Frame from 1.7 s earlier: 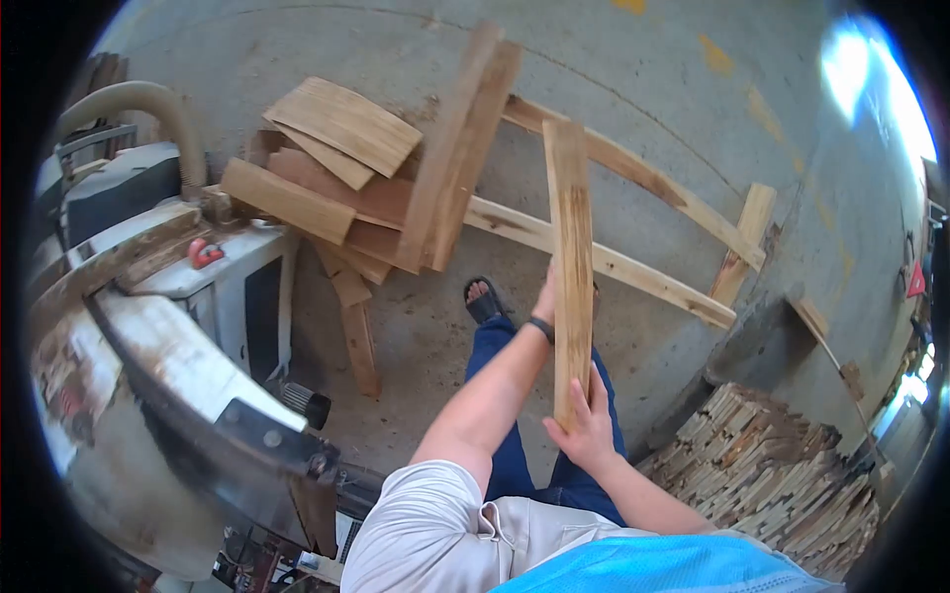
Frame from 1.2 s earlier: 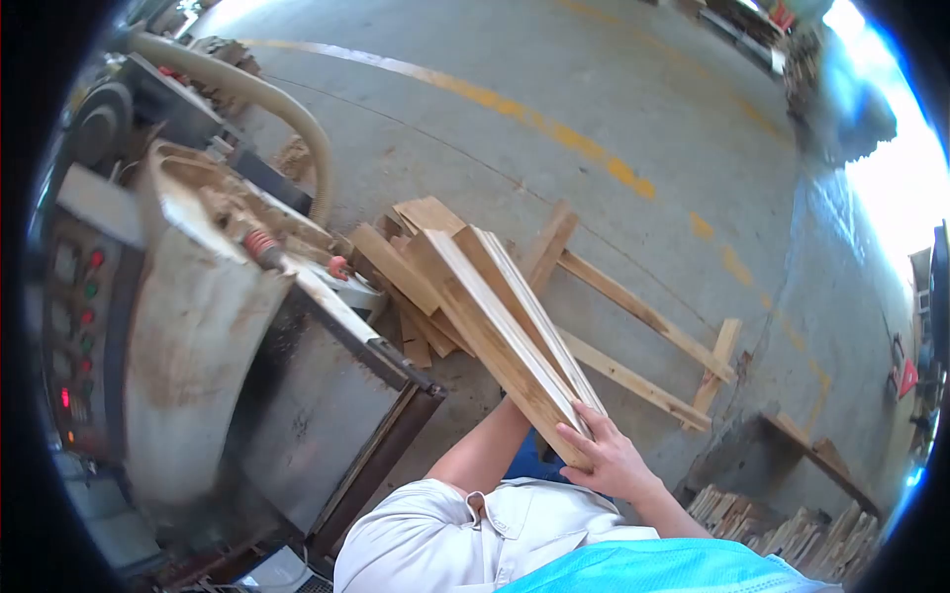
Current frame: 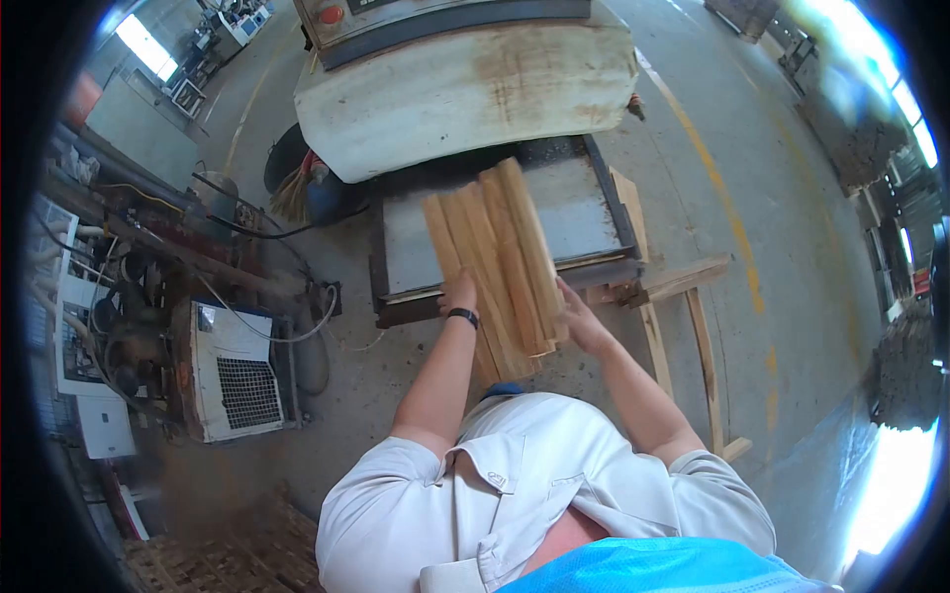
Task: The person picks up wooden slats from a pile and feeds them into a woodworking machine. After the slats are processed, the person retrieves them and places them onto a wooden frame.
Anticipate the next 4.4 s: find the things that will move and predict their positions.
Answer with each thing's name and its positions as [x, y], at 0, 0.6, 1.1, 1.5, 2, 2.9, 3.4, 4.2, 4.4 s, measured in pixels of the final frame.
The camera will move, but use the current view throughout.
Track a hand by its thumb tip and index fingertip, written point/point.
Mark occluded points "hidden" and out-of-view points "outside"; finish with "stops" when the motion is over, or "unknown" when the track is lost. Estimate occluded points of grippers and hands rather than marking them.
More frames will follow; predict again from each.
bundle of wooden slats: [494, 267] [496, 250] [504, 247] [503, 236] [490, 186] [482, 165] [483, 176] stops
left hand: [466, 264]/[450, 282] [490, 325]/[466, 277] [496, 363]/[508, 325] [512, 355]/[510, 306] [499, 279]/[492, 233] [487, 221]/[479, 180] [473, 207]/[488, 215] [659, 294]/[661, 296] [683, 306]/[681, 307]
right hand: [557, 318]/[553, 282] [540, 320]/[547, 285] [536, 367]/[521, 320] [530, 346]/[520, 305] [507, 275]/[499, 233] [501, 225]/[503, 193] [633, 405]/[640, 399] [639, 457]/[642, 454] [659, 437]/[660, 436]

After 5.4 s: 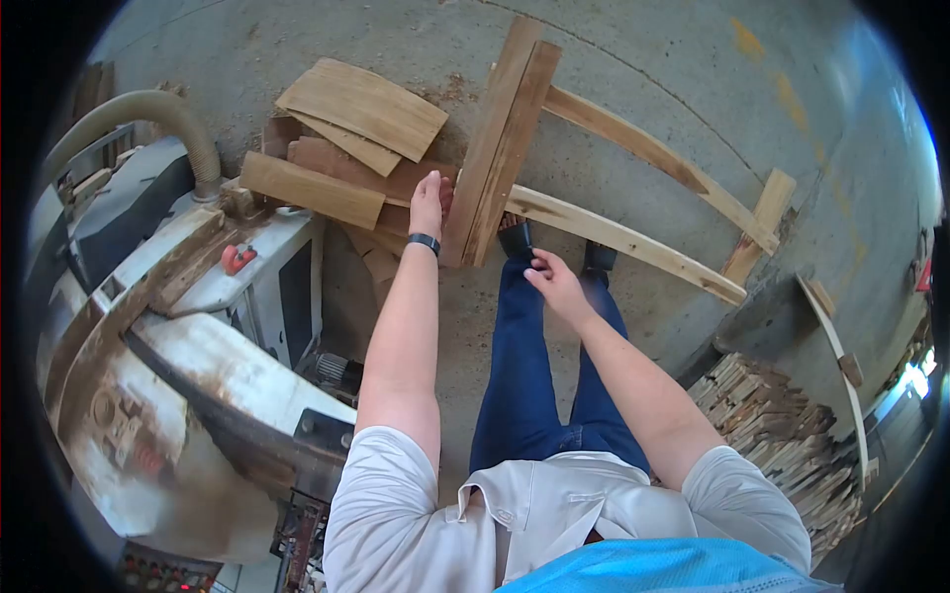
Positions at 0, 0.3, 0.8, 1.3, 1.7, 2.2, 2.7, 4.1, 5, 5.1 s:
bundle of wooden slats: [512, 151] [512, 151] [514, 132] [560, 140] [656, 207] [693, 518] [426, 591] [366, 499] [351, 508] [348, 505]
left hand: [431, 170]/[439, 172] [454, 152]/[446, 146] [514, 199]/[495, 160] [549, 216]/[542, 175] [616, 302]/[625, 261] [642, 525]/[636, 543] outside [400, 522]/[406, 501] [379, 514]/[381, 497] [379, 514]/[378, 501]
right hand: [528, 273]/[534, 255] [527, 200]/[521, 199] [526, 144]/[499, 148] unknown

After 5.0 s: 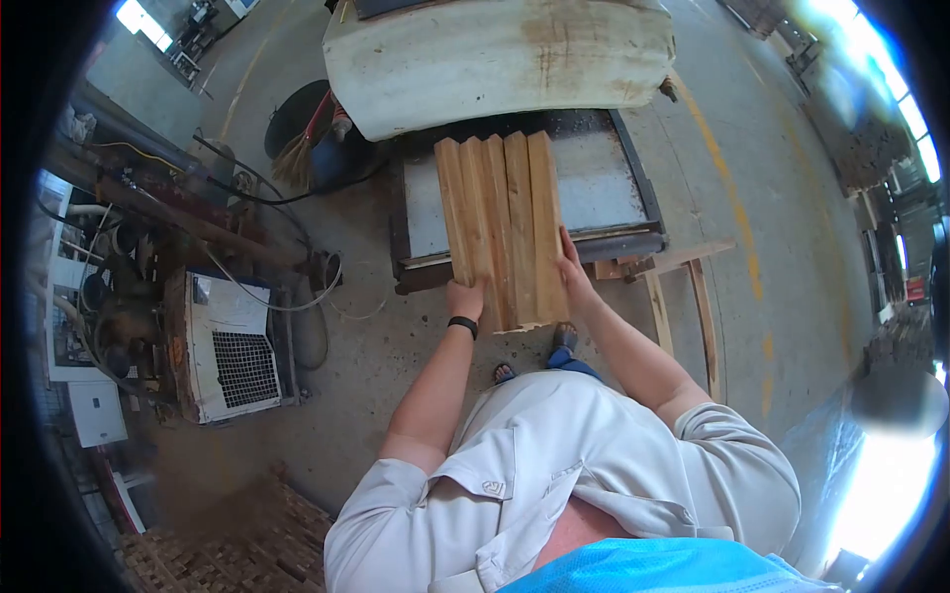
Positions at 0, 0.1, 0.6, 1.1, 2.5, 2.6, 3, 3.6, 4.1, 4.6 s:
bundle of wooden slats: [503, 230] [506, 227] [512, 219] [510, 199] [504, 144] [507, 142] [509, 132] [509, 132] [509, 132] hidden
left hand: [484, 271]/[466, 278] [488, 270]/[465, 274] [520, 289]/[482, 252] [533, 309]/[529, 251] [512, 183]/[504, 143] [511, 179]/[503, 140] [536, 173]/[515, 162] [570, 158]/[564, 165] [711, 238]/[708, 230] [692, 261]/[693, 241]
right hand: [554, 257]/[558, 229] [559, 250]/[562, 227] [567, 275]/[573, 232] [556, 291]/[545, 245] [530, 187]/[529, 154] [546, 200]/[548, 170] [642, 326]/[647, 316] [635, 381]/[640, 381] [695, 319]/[693, 323] [683, 272]/[671, 276]

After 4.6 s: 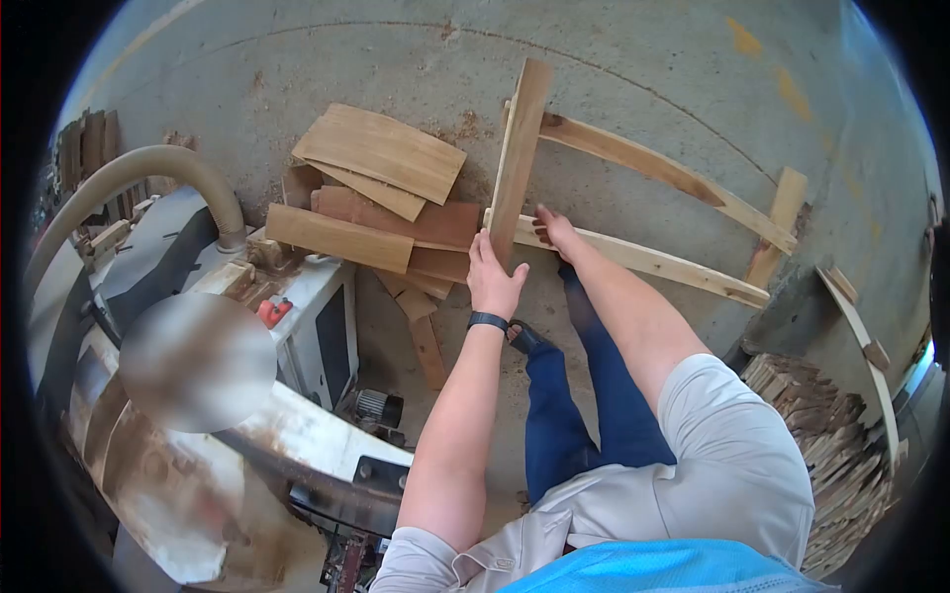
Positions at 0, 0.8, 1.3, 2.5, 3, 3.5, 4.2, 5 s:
bundle of wooden slats: [515, 163] [560, 188] [697, 358] [479, 578] [428, 576] [418, 530] [406, 560] [397, 540]
left hand: [520, 265]/[480, 229] [552, 276]/[526, 237] [639, 451]/[652, 409] outside outside [445, 543]/[456, 521] [437, 548]/[452, 524] [436, 546]/[420, 541]
right hand: [535, 205]/[531, 218] [559, 197]/[541, 201] [667, 324]/[645, 318] [517, 539]/[501, 536] [420, 564]/[420, 559] [417, 552]/[417, 541] outside [420, 561]/[399, 551]

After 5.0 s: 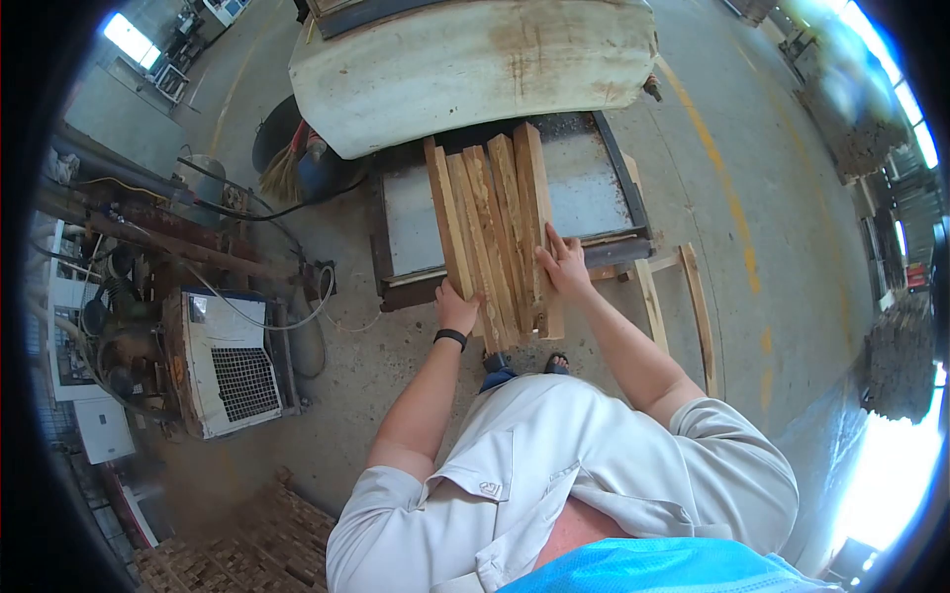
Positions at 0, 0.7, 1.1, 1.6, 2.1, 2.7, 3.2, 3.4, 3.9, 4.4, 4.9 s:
bundle of wooden slats: [497, 234] [517, 237] [515, 218] [502, 164] [503, 148] [515, 154] [523, 156] [524, 150] [547, 153] [638, 176] hidden
long pale wooden plank: [656, 319] [656, 319] [656, 319] [656, 319] [656, 319] [656, 319] [656, 319] [656, 319] [656, 319] [656, 319] [661, 357]
left hand: [482, 293]/[450, 279] [537, 350]/[520, 294] [525, 325]/[521, 275] [510, 257]/[506, 208] [507, 228]/[502, 181] [527, 219]/[526, 165] [542, 193]/[558, 175] [534, 174]/[553, 158] [564, 174]/[577, 152] [639, 258]/[648, 220] [647, 261]/[654, 224]
right hand: [541, 252]/[552, 225] [564, 339]/[559, 293] [547, 322]/[542, 283] [528, 244]/[525, 204] [522, 220]/[519, 180] [647, 334]/[654, 326] [579, 444]/[581, 448] [577, 442]/[579, 446] [607, 440]/[608, 443] [688, 382]/[692, 380] [661, 366]/[676, 354]

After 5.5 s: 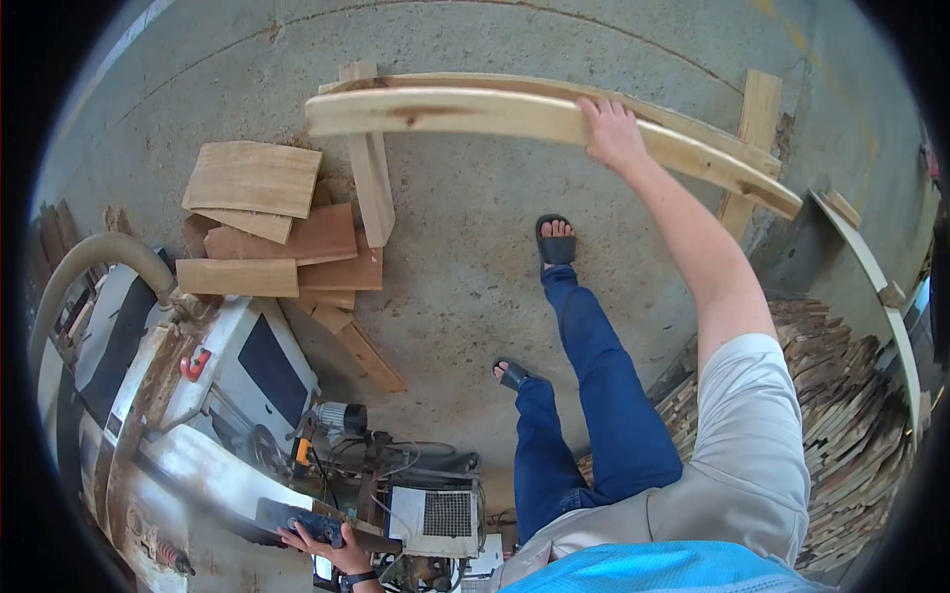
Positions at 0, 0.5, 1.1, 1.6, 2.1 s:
long pale wooden plank: [572, 120] [564, 120] [544, 233] [599, 171] hidden
long wooden plank with brown streaks: [572, 90] [540, 95] [572, 243] [457, 114] hidden
left hand: [345, 522]/[292, 522] [348, 524]/[293, 523] [347, 522]/[296, 526] [351, 523]/[298, 517] [186, 467]/[184, 448]
right hand: [595, 139]/[581, 104] [585, 139]/[576, 97] [592, 263]/[589, 222] [663, 376]/[704, 310] unknown

